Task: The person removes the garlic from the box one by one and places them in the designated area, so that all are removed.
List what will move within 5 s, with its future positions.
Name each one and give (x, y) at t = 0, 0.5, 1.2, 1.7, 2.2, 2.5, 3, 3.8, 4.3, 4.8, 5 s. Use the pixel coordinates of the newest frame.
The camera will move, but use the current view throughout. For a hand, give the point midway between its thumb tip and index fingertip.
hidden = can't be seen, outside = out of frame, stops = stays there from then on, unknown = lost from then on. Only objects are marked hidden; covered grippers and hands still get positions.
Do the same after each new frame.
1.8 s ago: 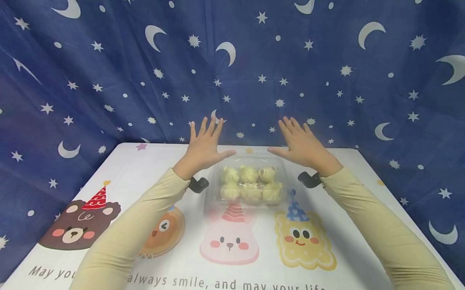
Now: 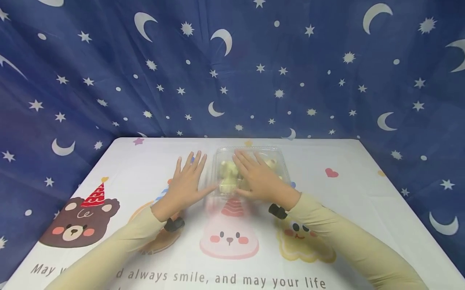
clear plastic clamshell box: (251, 172) (249, 172) (250, 172) (252, 171) (252, 171) (252, 171) (253, 171) (255, 173) (253, 172) (243, 168) (239, 165)
left hand: (211, 170) (205, 183) (212, 192) (215, 193) (217, 195) (218, 194) (218, 191) (219, 193) (215, 190) (205, 187) (202, 185)
right hand: (233, 173) (216, 190) (216, 200) (216, 199) (217, 200) (217, 198) (217, 196) (218, 196) (218, 197) (231, 188) (236, 185)

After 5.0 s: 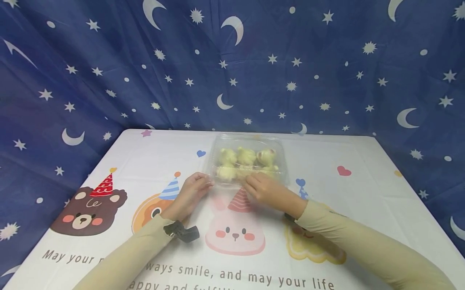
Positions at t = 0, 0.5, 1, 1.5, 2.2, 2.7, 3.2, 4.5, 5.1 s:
left hand: (209, 180) (212, 175) (223, 176) (248, 176) (258, 177) (257, 176) (273, 173) (264, 171) (272, 175)
right hand: (244, 181) (250, 179) (261, 179) (278, 176) (288, 173) (283, 175) (282, 176) (278, 177) (281, 179)

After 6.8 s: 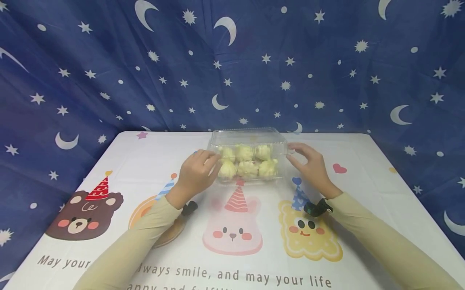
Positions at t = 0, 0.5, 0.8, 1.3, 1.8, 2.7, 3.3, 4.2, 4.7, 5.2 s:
clear plastic clamshell box: (247, 155) (247, 155) (247, 152) (246, 153) (248, 161) (249, 177) stops
white garlic bulb: (227, 153) (227, 153) (227, 153) (227, 153) (227, 153) (227, 153) (227, 153) (227, 153) (227, 153) (229, 177)
left hand: (219, 158) (205, 138) (203, 129) (205, 125) (206, 129) (207, 142) (209, 143) (222, 159) (231, 170) (228, 173)
right hand: (288, 151) (287, 133) (288, 123) (285, 120) (287, 124) (289, 144) (290, 143) (287, 163) unknown

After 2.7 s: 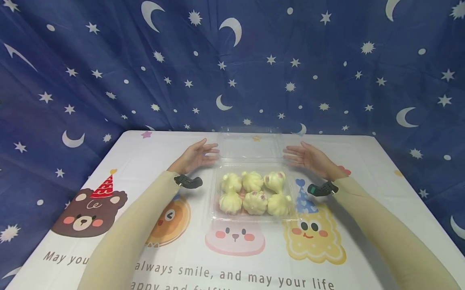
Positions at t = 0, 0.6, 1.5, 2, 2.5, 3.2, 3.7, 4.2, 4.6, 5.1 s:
white garlic bulb: (231, 183) (231, 183) (231, 183) (231, 183) (233, 178) (233, 177) (232, 177) (232, 177) (233, 169) (216, 149)
left hand: (211, 143) (213, 143) (225, 159) (235, 171) (232, 173) (235, 171) (237, 171) (236, 168) (235, 158) (216, 138)
right hand: (293, 145) (294, 145) (291, 164) unknown

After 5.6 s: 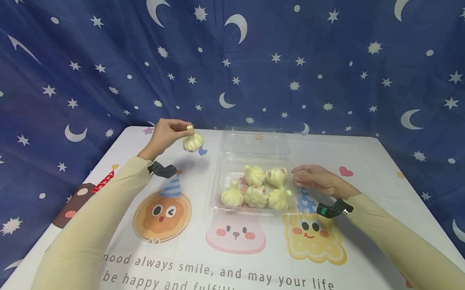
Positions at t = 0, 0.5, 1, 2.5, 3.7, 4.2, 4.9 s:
white garlic bulb: (193, 142) (197, 143) (200, 146) stops
left hand: (192, 130) (197, 132) (201, 136) (201, 132) (235, 186) (238, 191) (242, 188)

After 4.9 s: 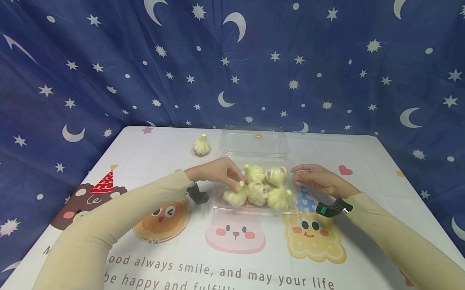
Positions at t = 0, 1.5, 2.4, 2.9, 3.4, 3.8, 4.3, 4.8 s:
white garlic bulb: (235, 196) (188, 135) (182, 144) stops
left hand: (241, 187) (188, 125) (182, 135) (181, 137) (181, 137) (180, 138) (191, 132) (228, 149)

